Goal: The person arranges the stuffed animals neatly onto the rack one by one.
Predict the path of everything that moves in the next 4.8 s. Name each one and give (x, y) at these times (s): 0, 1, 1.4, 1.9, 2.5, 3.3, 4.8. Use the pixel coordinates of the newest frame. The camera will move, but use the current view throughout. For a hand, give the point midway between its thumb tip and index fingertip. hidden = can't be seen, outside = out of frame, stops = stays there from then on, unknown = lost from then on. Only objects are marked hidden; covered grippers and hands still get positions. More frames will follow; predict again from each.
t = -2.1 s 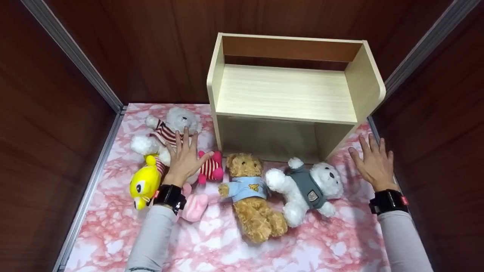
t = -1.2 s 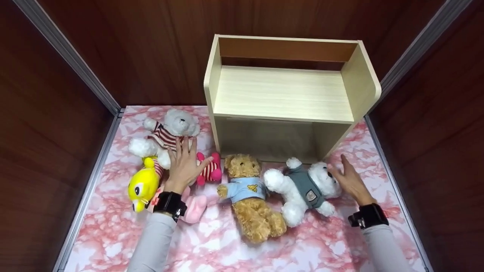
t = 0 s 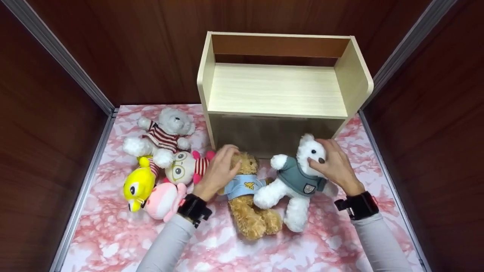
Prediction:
white teddy bear in green shirt: (300, 178) (274, 164) (266, 161) (261, 158) (264, 156) (295, 133) (293, 129)
left hand: (244, 156) (272, 167) (261, 164) (260, 163) (264, 164) (256, 160) (255, 164)
right hand: (316, 148) (281, 138) (306, 148) (281, 158) (274, 158) (302, 134) (302, 128)

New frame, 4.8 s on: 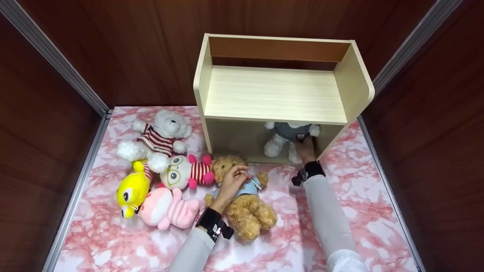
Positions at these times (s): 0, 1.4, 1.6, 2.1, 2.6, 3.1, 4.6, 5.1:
brown teddy bear in blue shirt: (242, 193) (242, 193) (242, 193) (243, 204) (246, 211) (249, 203) (251, 179) (250, 180)
left hand: (252, 169) (227, 159) (230, 160) (238, 163) (238, 161) (241, 156) (242, 161) (241, 163)
right hand: (300, 132) (302, 143) (297, 146) (292, 152) (271, 162) (257, 174) (262, 163) (260, 168)

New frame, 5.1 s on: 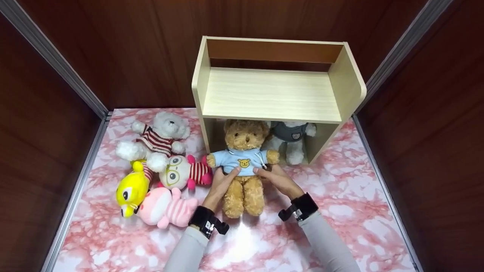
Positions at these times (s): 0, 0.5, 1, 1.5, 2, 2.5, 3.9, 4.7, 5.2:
brown teddy bear in blue shirt: (244, 163) (232, 161) (234, 160) (237, 148) (240, 135) (245, 130) (254, 132) (250, 134) (250, 134)
left hand: (239, 162) (227, 162) (228, 160) (230, 146) (235, 131) (240, 121) (250, 131) (230, 139) (201, 142)
right hand: (257, 167) (273, 151) (270, 147) (279, 150) (280, 152) (279, 153) (278, 151) (277, 144) (281, 145)

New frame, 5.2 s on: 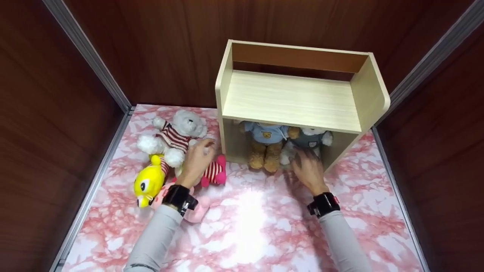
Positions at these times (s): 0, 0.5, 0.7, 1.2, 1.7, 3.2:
white teddy bear in striped sweater: (174, 138) (174, 138) (174, 138) (172, 137) (172, 140) (170, 126)
left hand: (218, 141) (185, 130) (181, 128) (177, 133) (167, 139) (166, 133)

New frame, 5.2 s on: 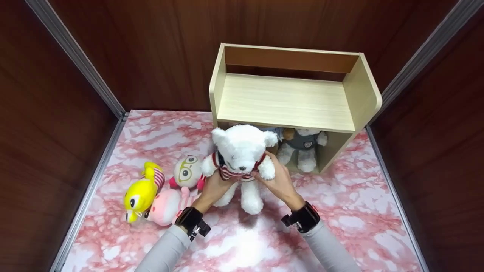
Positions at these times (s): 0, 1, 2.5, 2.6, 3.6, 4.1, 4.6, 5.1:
white teddy bear in striped sweater: (239, 168) (228, 171) (245, 151) (245, 148) (245, 137) (245, 141) (243, 136) (241, 137)
left hand: (240, 165) (232, 173) (244, 149) (244, 145) (244, 141) (252, 148) stops
right hand: (260, 160) (269, 154) (269, 155) (268, 155) stops

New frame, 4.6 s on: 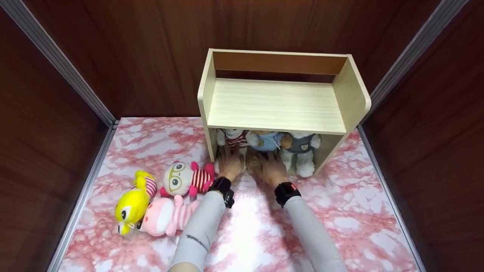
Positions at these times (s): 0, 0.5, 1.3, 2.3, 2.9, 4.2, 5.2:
pink panda plush with glasses: (189, 179) (189, 179) (189, 179) (188, 180) (188, 168) (231, 177) (260, 163)
left hand: (243, 148) (243, 149) (205, 161) (181, 171) (181, 158) (230, 163) (226, 153)

